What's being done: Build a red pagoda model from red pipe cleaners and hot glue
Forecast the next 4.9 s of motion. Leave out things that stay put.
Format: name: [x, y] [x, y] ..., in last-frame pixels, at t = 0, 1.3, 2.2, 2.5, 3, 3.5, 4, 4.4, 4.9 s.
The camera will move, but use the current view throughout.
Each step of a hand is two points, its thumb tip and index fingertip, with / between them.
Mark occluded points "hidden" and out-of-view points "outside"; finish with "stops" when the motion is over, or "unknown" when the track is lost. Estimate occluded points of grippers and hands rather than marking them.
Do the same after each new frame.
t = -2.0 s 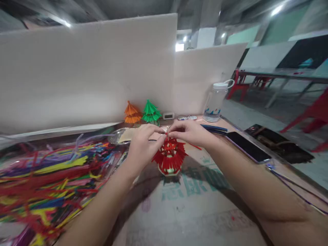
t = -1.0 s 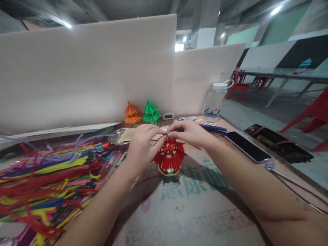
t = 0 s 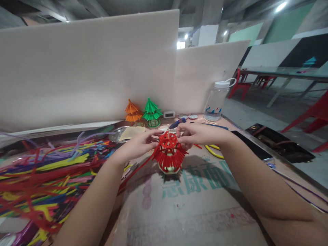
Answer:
red pipe cleaner: [137, 171] [143, 183] [145, 184] stops
left hand: [160, 143]/[167, 134] [163, 135]/[165, 131] [163, 132]/[167, 131] [164, 132]/[166, 130] [165, 131]/[166, 132] [165, 132]/[167, 131] [167, 132]/[166, 134] [161, 131]/[163, 127] [149, 157]/[152, 147]
right hand: [177, 142]/[180, 139] [171, 130]/[169, 131] [167, 133]/[165, 135] [167, 131]/[165, 135] [167, 131]/[166, 136] [167, 131]/[166, 135] [167, 132]/[166, 137] [172, 124]/[169, 132] unknown

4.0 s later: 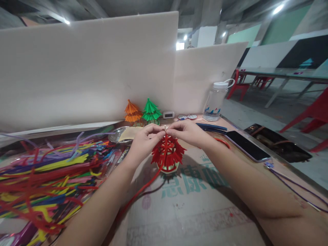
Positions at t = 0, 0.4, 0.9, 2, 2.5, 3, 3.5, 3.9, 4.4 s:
red pipe cleaner pagoda: [168, 152] [167, 151] [167, 150] [153, 134] [161, 140] [164, 142] [165, 143] [164, 145] [154, 141]
red pipe cleaner: [147, 184] [147, 185] [145, 184] [143, 171] [147, 180] [149, 182] [145, 195] [146, 236] [146, 236]
scissors with yellow and red handles: [221, 142] [221, 142] hidden [202, 148] [197, 153] [197, 153] [198, 154] [197, 157] hidden
left hand: [166, 132]/[165, 134] [160, 131]/[162, 127] [149, 157]/[151, 147] [149, 146]/[149, 142] [151, 151]/[152, 148] [153, 153]/[155, 149] [157, 154]/[158, 148] [158, 154]/[159, 149] [150, 151]/[153, 147]
right hand: [166, 132]/[165, 137] [171, 124]/[168, 132] unknown

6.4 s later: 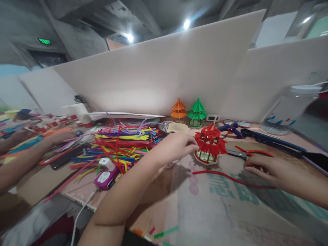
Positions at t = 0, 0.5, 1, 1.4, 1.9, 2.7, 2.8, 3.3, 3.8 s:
red pipe cleaner: hidden hidden [222, 119] outside [279, 175] [274, 179] [273, 179] [283, 197] [283, 197]
left hand: [196, 147]/[196, 150] [129, 149]/[131, 150] [217, 130]/[211, 146] [251, 131]/[240, 136] [216, 121]/[212, 121] [221, 123]/[220, 126] [220, 123]/[219, 126] [220, 120]/[220, 118] [220, 120]/[220, 121]
right hand: [243, 169]/[246, 173] [234, 172]/[236, 177] [248, 140]/[229, 134] outside/[298, 114] [241, 141]/[243, 152] [239, 142]/[231, 130] [235, 143]/[229, 132] [240, 135]/[240, 128] [229, 134]/[228, 130]

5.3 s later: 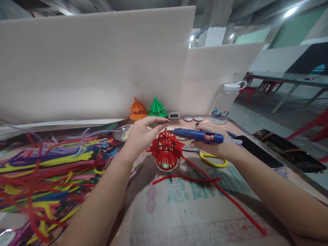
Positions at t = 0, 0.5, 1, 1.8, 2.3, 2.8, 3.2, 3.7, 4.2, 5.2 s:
blue hot glue gun: [199, 136] [201, 135] [202, 135] [206, 127] [197, 134] [197, 134] [197, 134] [197, 134] [197, 134] [201, 132]
left hand: [166, 124]/[168, 123] [166, 124]/[166, 121] [167, 138]/[167, 137] [170, 131]/[166, 131] [171, 133]/[166, 133] [170, 134]/[166, 134] [170, 135]/[166, 134] [171, 135]/[165, 134] [171, 135]/[165, 134] [167, 136]/[168, 130]
right hand: [188, 143]/[196, 139] [189, 143]/[197, 139] [189, 143]/[196, 140] [194, 136]/[199, 134] [188, 141]/[195, 140] [187, 141]/[196, 140] [187, 140]/[196, 138] [189, 140]/[196, 137] [188, 141]/[196, 138] [194, 142]/[196, 139]

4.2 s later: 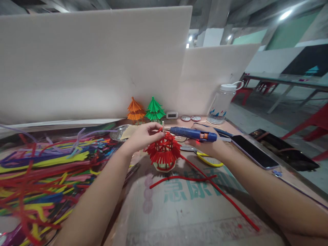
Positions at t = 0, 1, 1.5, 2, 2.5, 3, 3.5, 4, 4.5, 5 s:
left hand: [168, 135]/[162, 134] [164, 136]/[165, 130] [164, 151]/[167, 129] [168, 147]/[167, 133] [168, 148]/[167, 131] [167, 147]/[167, 131] [163, 144]/[163, 126] [163, 144]/[165, 127] stops
right hand: [185, 141]/[192, 138] [190, 142]/[193, 138] [188, 138]/[192, 135] [184, 141]/[187, 133] [183, 140]/[184, 129] [184, 140]/[186, 133] [191, 141]/[188, 132] [187, 145]/[189, 138] stops

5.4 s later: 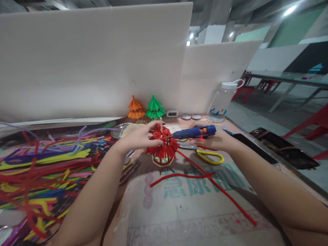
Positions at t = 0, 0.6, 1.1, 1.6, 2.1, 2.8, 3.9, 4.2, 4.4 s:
red pipe cleaner pagoda: [163, 146] [163, 145] [163, 145] [164, 144] [164, 147] [163, 153] [163, 149] stops
red pipe cleaner: [215, 184] [215, 184] [215, 184] [215, 184] [222, 190] [218, 223] [213, 185] [209, 186] [204, 187]
blue hot glue gun: [195, 132] [197, 131] [188, 120] [183, 125] stops
left hand: [164, 142]/[166, 127] [164, 142]/[165, 125] [164, 146]/[164, 128] [165, 143]/[165, 126] [166, 146]/[165, 127] [163, 128]/[160, 134] [160, 132]/[160, 124] [167, 134]/[165, 132] [168, 134]/[167, 129]
right hand: [188, 143]/[185, 133] [192, 141]/[189, 133] [186, 125]/[189, 125] [185, 130]/[186, 126] [181, 157]/[181, 152] [175, 146]/[179, 150] [177, 135]/[182, 142] [173, 138]/[178, 146] [173, 139]/[178, 147]

